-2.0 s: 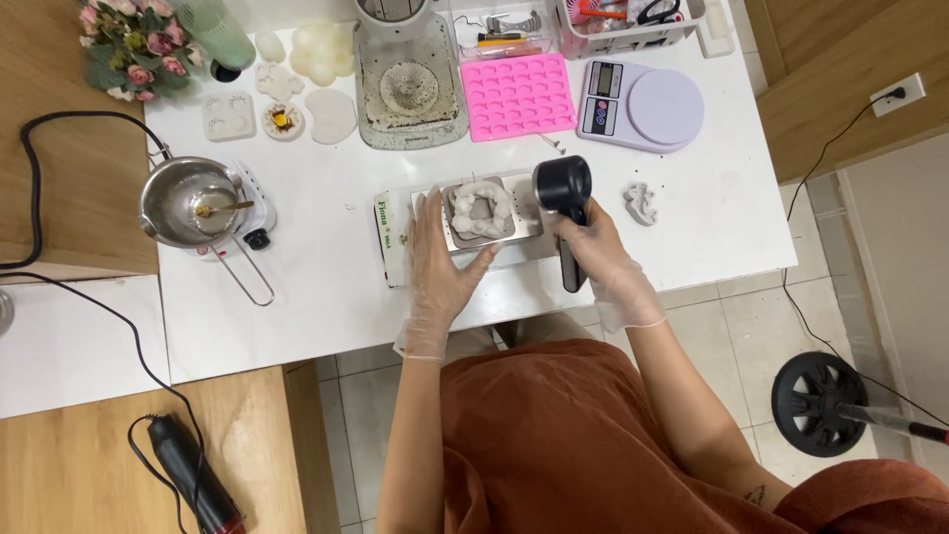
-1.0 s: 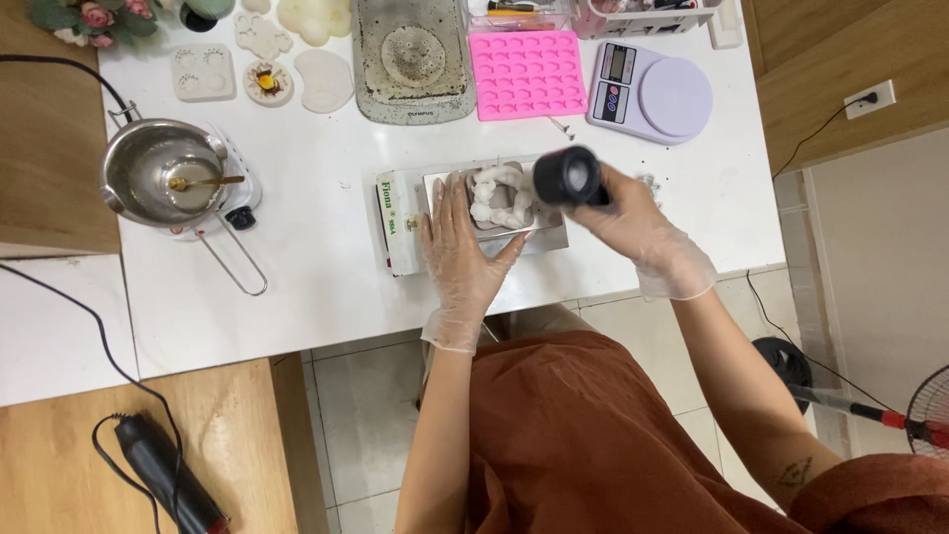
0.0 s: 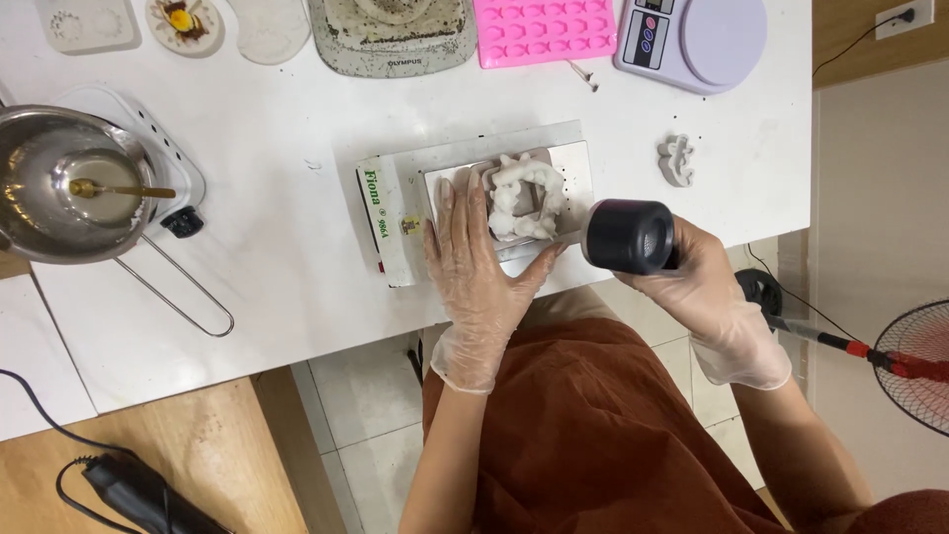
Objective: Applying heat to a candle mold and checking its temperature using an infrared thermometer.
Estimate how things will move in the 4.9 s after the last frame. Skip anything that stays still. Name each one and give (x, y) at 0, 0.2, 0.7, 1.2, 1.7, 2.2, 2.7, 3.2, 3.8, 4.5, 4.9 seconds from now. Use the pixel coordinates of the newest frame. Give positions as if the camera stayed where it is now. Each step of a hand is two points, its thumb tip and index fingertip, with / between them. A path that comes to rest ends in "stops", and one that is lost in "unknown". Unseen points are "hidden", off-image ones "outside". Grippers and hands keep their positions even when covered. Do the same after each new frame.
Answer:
black handheld mini fan: (635, 240) (670, 196) (650, 215) (665, 227) (725, 232) (665, 186) (585, 154) (562, 172) (679, 212) (663, 236) (626, 282)
left hand: (564, 247)/(471, 181) (564, 248)/(473, 181) (563, 251)/(480, 186) (557, 254)/(496, 192) (546, 250)/(502, 199) (562, 255)/(497, 196) (568, 247)/(502, 187) (570, 243)/(501, 184) (563, 243)/(492, 185) (552, 242)/(479, 200) (554, 241)/(484, 197)
right hand: (624, 254)/(630, 231) (635, 226)/(640, 217) (616, 249)/(623, 233) (644, 243)/(648, 238) (693, 252)/(693, 252) (639, 228)/(625, 204) (603, 189)/(592, 137) (602, 194)/(583, 137) (668, 240)/(659, 213) (635, 255)/(638, 245) (616, 291)/(625, 268)

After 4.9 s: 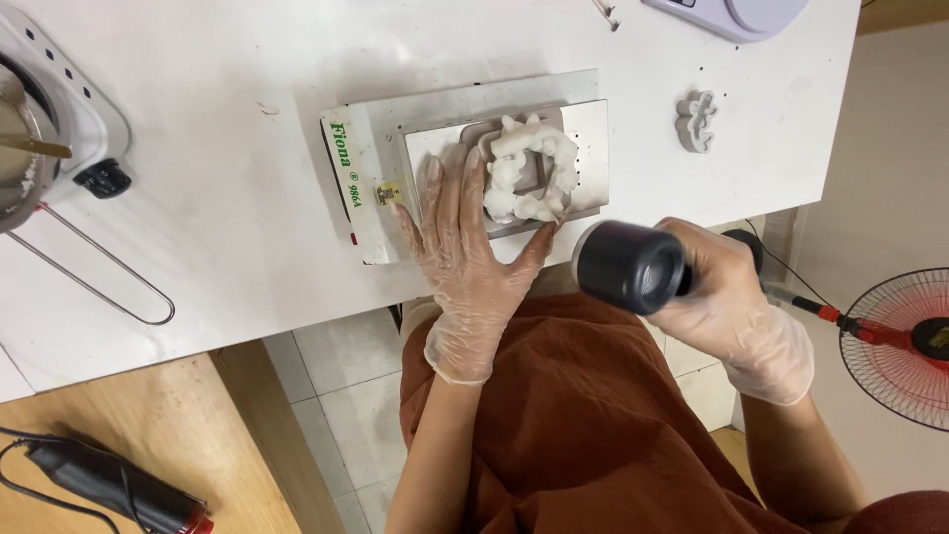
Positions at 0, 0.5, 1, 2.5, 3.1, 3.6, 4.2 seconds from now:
black handheld mini fan: (635, 270) (694, 200) (696, 174) (608, 101) (663, 83) (592, 149) (570, 108)
left hand: (556, 218)/(475, 163) (570, 224)/(476, 160) (575, 224)/(481, 161) (561, 208)/(476, 133) (564, 207)/(480, 123) stops
right hand: (622, 280)/(635, 254) (653, 223)/(660, 211) (649, 216)/(651, 197) (655, 134)/(616, 49) (668, 158)/(654, 91) (621, 192)/(598, 125) (599, 177)/(580, 108)

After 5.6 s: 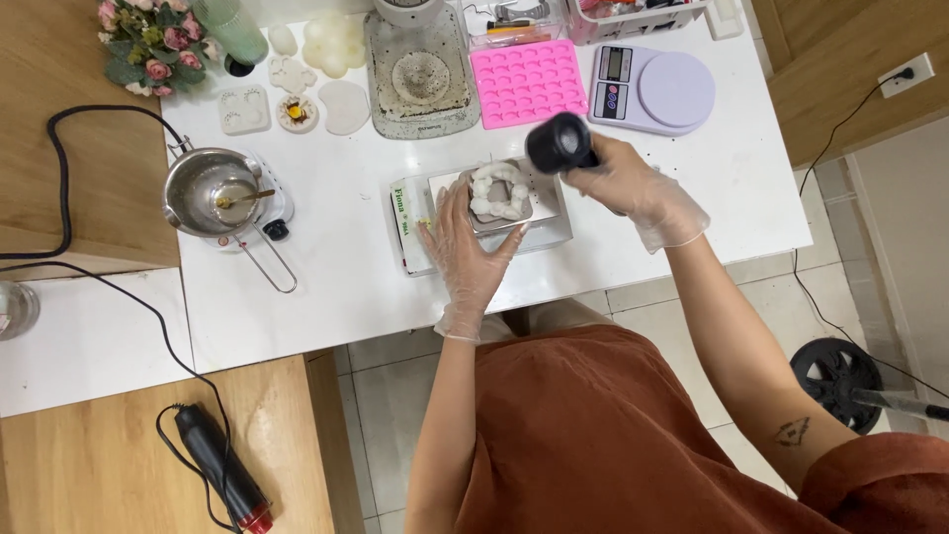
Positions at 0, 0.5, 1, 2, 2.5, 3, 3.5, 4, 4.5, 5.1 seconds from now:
black handheld mini fan: (564, 145) (573, 172) (573, 218) (534, 194) (551, 216) (549, 218) (528, 220) (564, 184) (511, 178) (568, 160)
left hand: (531, 230)/(462, 180) (533, 232)/(467, 181) (532, 235)/(464, 181) (531, 235)/(468, 181) (529, 242)/(469, 184) (530, 242)/(469, 183) (521, 248)/(469, 182) (533, 232)/(467, 181) stops
right hand: (559, 191)/(557, 168) (565, 213)/(561, 184) (568, 239)/(565, 211) (544, 215)/(539, 184) (561, 247)/(553, 210) (548, 243)/(551, 219) (535, 241)/(541, 217) (559, 214)/(558, 182) (524, 205)/(519, 174) (564, 194)/(567, 165)

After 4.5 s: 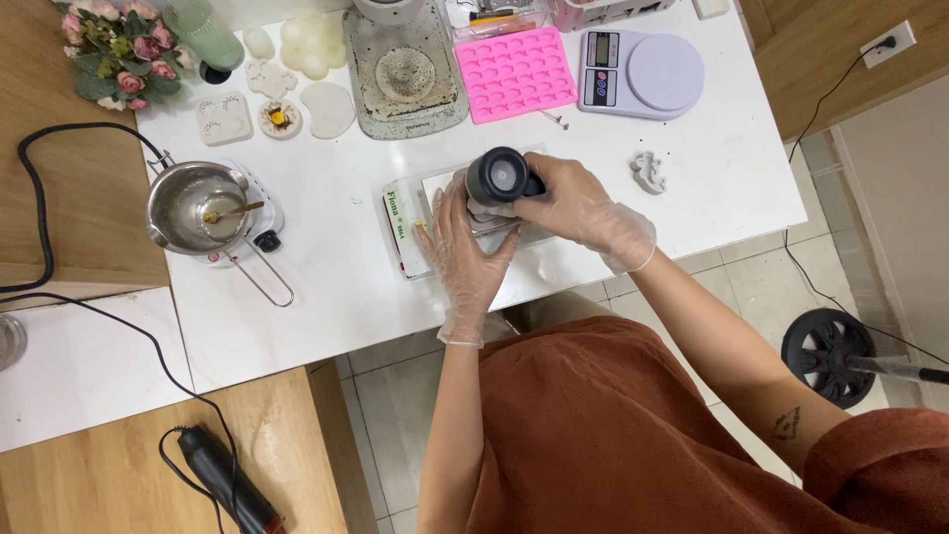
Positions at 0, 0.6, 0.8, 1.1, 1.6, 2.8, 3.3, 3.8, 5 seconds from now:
black handheld mini fan: (504, 177) (561, 155) (527, 154) (534, 197) (522, 163) (554, 173) (569, 235) (593, 187) (577, 208)
left hand: (525, 234)/(459, 182) (527, 231)/(461, 182) (528, 229)/(461, 180) (526, 232)/(461, 181) (526, 231)/(462, 181) (526, 231)/(467, 182) (532, 217)/(465, 176) (537, 212)/(470, 174) (543, 220)/(481, 167)
right hand: (520, 204)/(512, 172) (559, 190)/(560, 160) (531, 188)/(531, 156) (541, 222)/(535, 184) (536, 193)/(534, 166) (554, 213)/(558, 186) (579, 249)/(574, 219) (581, 213)/(575, 195) (581, 226)/(576, 207)

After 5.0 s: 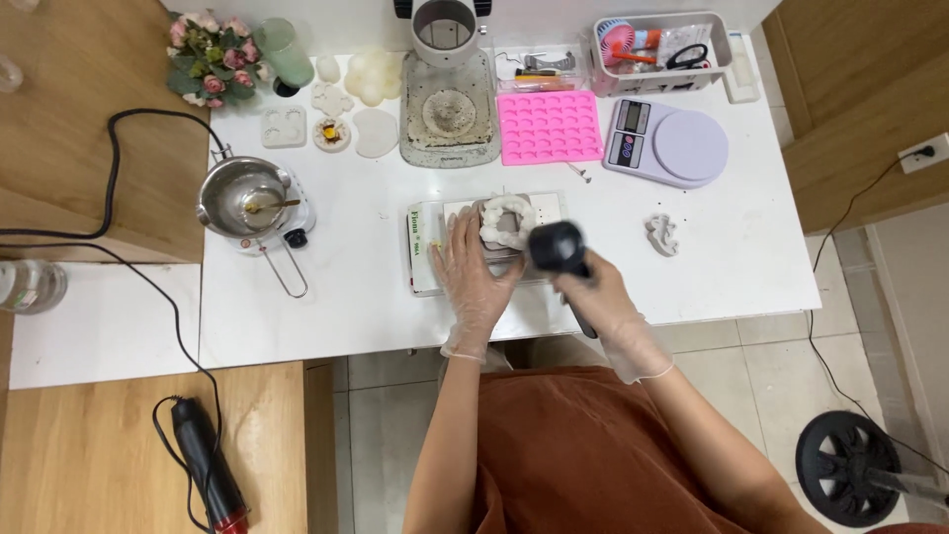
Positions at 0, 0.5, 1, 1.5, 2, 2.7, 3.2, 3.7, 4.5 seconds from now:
black handheld mini fan: (560, 257) (545, 284) (547, 279) (544, 278) (549, 286) (587, 231) (567, 222) (540, 202) (574, 224)
right hand: (562, 273)/(561, 255) (530, 291)/(530, 278) (535, 282)/(524, 281) (531, 281)/(523, 280) (540, 289)/(532, 293) (567, 241)/(559, 247) (561, 233)/(567, 232) (542, 234)/(548, 205) (564, 261)/(572, 235)

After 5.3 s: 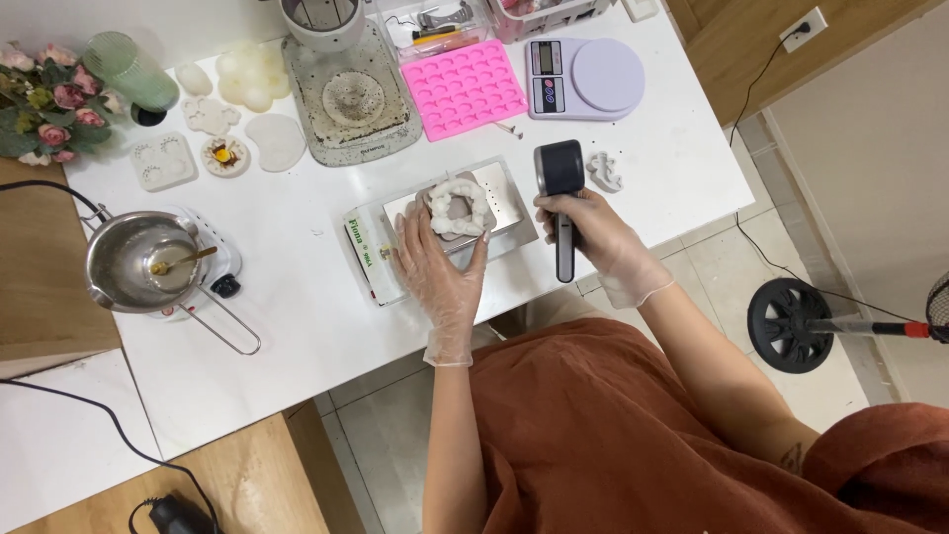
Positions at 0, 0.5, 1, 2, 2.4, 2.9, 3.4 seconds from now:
black handheld mini fan: (562, 187) (593, 196) (623, 200) (629, 201) (629, 201) stops
right hand: (541, 212)/(538, 210) (593, 217)/(567, 200) (610, 226)/(587, 199) (617, 225)/(595, 200) (616, 223)/(592, 201) (611, 231)/(587, 200) (611, 235)/(587, 203)

